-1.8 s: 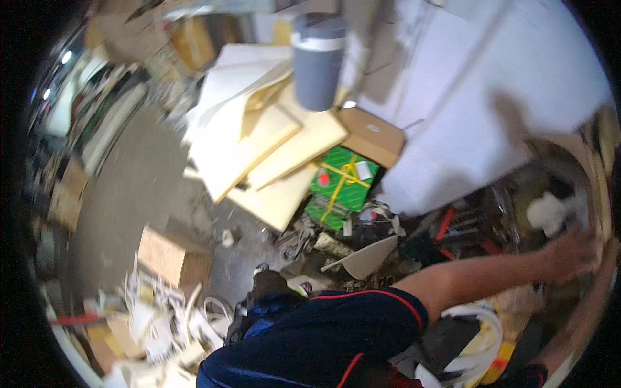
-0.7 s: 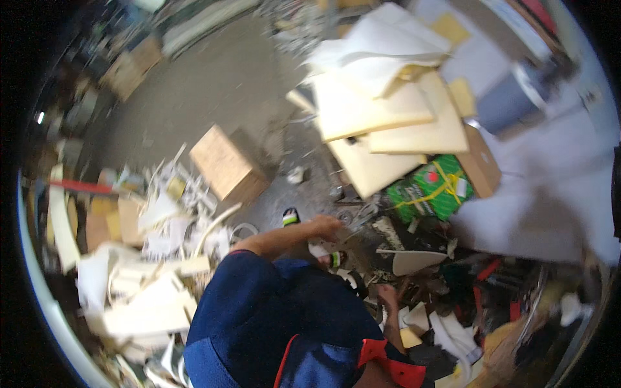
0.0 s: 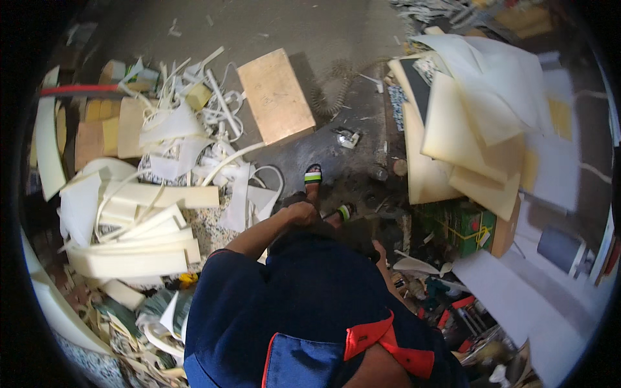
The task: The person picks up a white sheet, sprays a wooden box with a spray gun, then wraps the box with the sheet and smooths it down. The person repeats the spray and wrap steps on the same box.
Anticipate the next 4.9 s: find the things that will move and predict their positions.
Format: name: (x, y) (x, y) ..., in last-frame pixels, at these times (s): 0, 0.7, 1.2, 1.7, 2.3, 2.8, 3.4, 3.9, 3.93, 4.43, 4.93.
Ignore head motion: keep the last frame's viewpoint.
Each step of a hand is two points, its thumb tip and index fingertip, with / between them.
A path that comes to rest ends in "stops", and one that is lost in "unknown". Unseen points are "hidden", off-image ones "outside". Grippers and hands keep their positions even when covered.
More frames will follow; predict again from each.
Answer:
small white foam sheet: (493, 100) (493, 100) (493, 100) (493, 100) (508, 99) (488, 67) (424, 71) (398, 82) (398, 77) (313, 99) (243, 135)
left hand: (313, 222)/(310, 220) (294, 221)/(290, 221) (242, 204)/(239, 206) (214, 164)/(214, 162) (227, 168)/(224, 168) (297, 64)/(312, 78) (389, 95)/(386, 93) (350, 96)/(318, 93) (348, 92)/(317, 88) (253, 77)/(260, 77) (176, 180)/(186, 175)
right hand: (366, 246)/(367, 245) (365, 212)/(366, 213) (320, 197)/(323, 196) (311, 189)/(315, 191) (487, 83)/(488, 87) (422, 78)/(409, 68) (394, 148)/(409, 131) (396, 113)/(410, 90) (389, 111)/(399, 84) (351, 110)/(362, 102) (328, 113)/(329, 114)

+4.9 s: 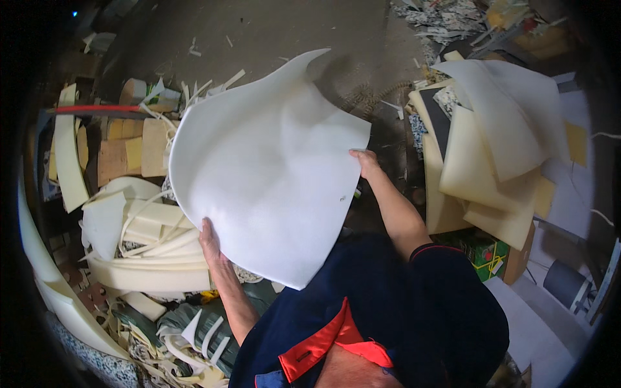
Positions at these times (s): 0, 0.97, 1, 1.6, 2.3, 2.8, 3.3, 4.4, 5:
small white foam sheet: (267, 175) (277, 172) (277, 173) (283, 168) (293, 161) (315, 141) (449, 153) (549, 232) (539, 246)
left hand: (205, 219)/(213, 213) (226, 233)/(228, 232) (227, 234)/(229, 232) (233, 229)/(234, 228) (235, 225)/(237, 223) (267, 169)/(270, 167) (390, 166)/(396, 157) (277, 183)/(271, 182) (280, 186)/(273, 185)
right hand: (349, 150)/(350, 150) (347, 171)/(349, 170) (348, 172)/(349, 171) (355, 167)/(354, 170) (356, 173)/(356, 173) (329, 152)/(330, 153) (423, 178)/(426, 176) (524, 285)/(518, 291) (511, 225)/(508, 229)

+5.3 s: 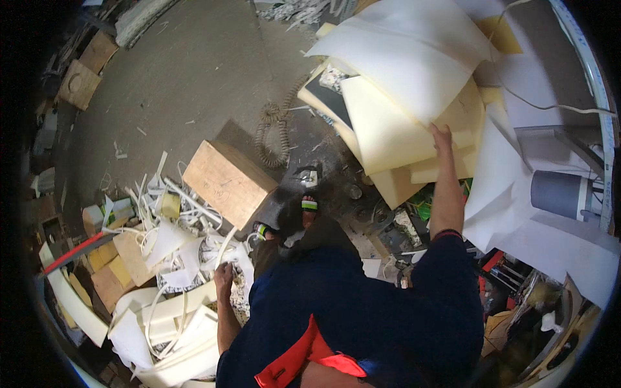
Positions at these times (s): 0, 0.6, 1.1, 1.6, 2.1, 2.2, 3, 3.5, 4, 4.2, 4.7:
large curved white foam sheet: (412, 53) (407, 49) (399, 59) (284, 71) (182, 98) (181, 99) (148, 186) (119, 176) (119, 210) (127, 218) (133, 210)
left hand: (229, 264)/(227, 265) (229, 255)/(226, 253) (285, 199)/(248, 162) (139, 197)/(138, 191) (86, 290)/(88, 285) (86, 299)/(89, 293) (116, 345)/(121, 342) (130, 360)/(138, 360) (131, 345)/(134, 344) (135, 328)/(136, 328) (147, 311)/(148, 310)
right hand: (430, 125)/(445, 125) (438, 88)/(456, 86) (324, 154)/(322, 118) (293, 175)/(311, 108) (401, 86)/(442, 82) (406, 77)/(446, 71) outside (159, 38)/(170, 20) (153, 83)/(161, 67) (157, 99)/(168, 83) (168, 120)/(180, 108)

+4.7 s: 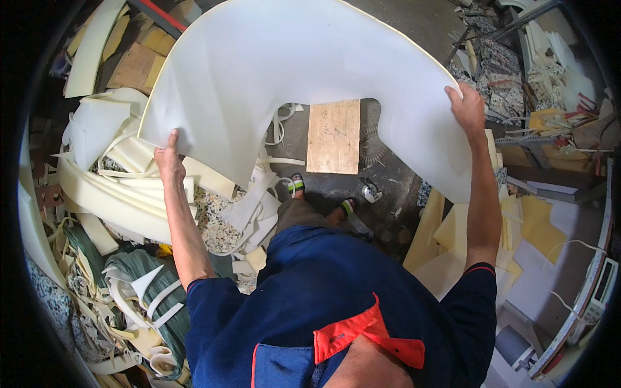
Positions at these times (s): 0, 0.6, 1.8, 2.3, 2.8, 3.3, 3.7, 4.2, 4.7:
large curved white foam sheet: (301, 58) (301, 53) (359, 77) (419, 138) (488, 239) (474, 232) (453, 246) (455, 236) (455, 236)
left hand: (175, 130)/(172, 130) (212, 90)/(217, 88) (342, 172)/(348, 146) (284, 220)/(284, 214) (292, 233)/(288, 230) (283, 245)/(274, 241) (273, 246)/(265, 244) (268, 246)/(258, 246) (272, 248)/(264, 249)
right hand: (449, 87)/(455, 92) (408, 95)/(414, 83) (367, 154)/(370, 158) (469, 183)/(466, 184) (533, 295)/(531, 295) (482, 312)/(476, 310) (440, 306)/(435, 309) (323, 274)/(324, 272) (328, 284)/(326, 285)

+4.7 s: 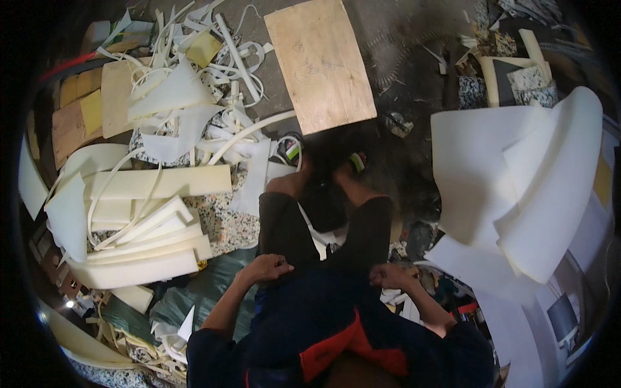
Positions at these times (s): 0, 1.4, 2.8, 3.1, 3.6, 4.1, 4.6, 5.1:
wooden box: (321, 66) (295, 84) (299, 72) (290, 65) (274, 54) (275, 53) (296, 50) (299, 54)
left hand: (292, 264)/(284, 264) (259, 106)/(254, 99) (270, 79)/(242, 64) (247, 81)/(220, 73) (209, 88)/(199, 84) (206, 91)/(205, 84) (229, 93)/(221, 78) (240, 92)/(230, 81)
right hand: (373, 278)/(371, 276) (330, 114)/(336, 102) (338, 73)/(350, 57) (312, 63)/(325, 45) (314, 69)/(316, 61) (328, 76)/(323, 86) (328, 88)/(326, 92) (382, 121)/(383, 123)

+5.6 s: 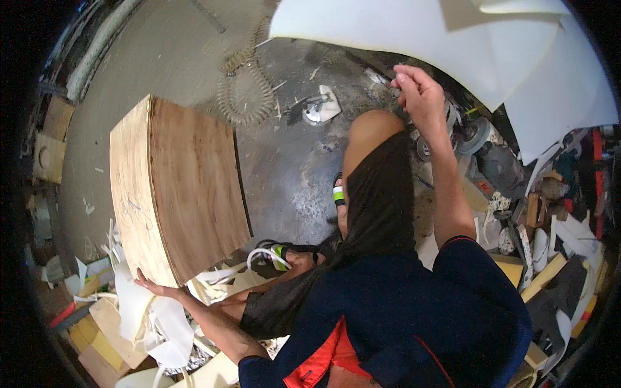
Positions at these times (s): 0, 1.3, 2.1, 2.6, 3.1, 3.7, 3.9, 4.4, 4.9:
coiled air hose: (244, 89) (245, 84) (247, 99) (269, 102) (278, 123) (292, 136) (290, 134) (287, 127) (238, 135)
small foam scrap: (329, 103) (342, 104) (357, 111) (365, 115) (361, 106) stops
left hand: (142, 285)/(137, 267) (252, 121)/(243, 122) (233, 103)/(221, 106) (237, 169)/(226, 173) (288, 204)/(268, 198) (292, 193)/(287, 196) (293, 181)/(284, 186) (306, 194)/(300, 195) (255, 194)/(244, 194)
right hand: (391, 83)/(388, 78) (355, 116)/(355, 118) (378, 139)/(382, 136) (363, 117)/(365, 116) (355, 124)/(360, 123) (304, 173)/(308, 168) (304, 133)/(308, 134) (298, 101)/(299, 111) (304, 109)/(306, 114)

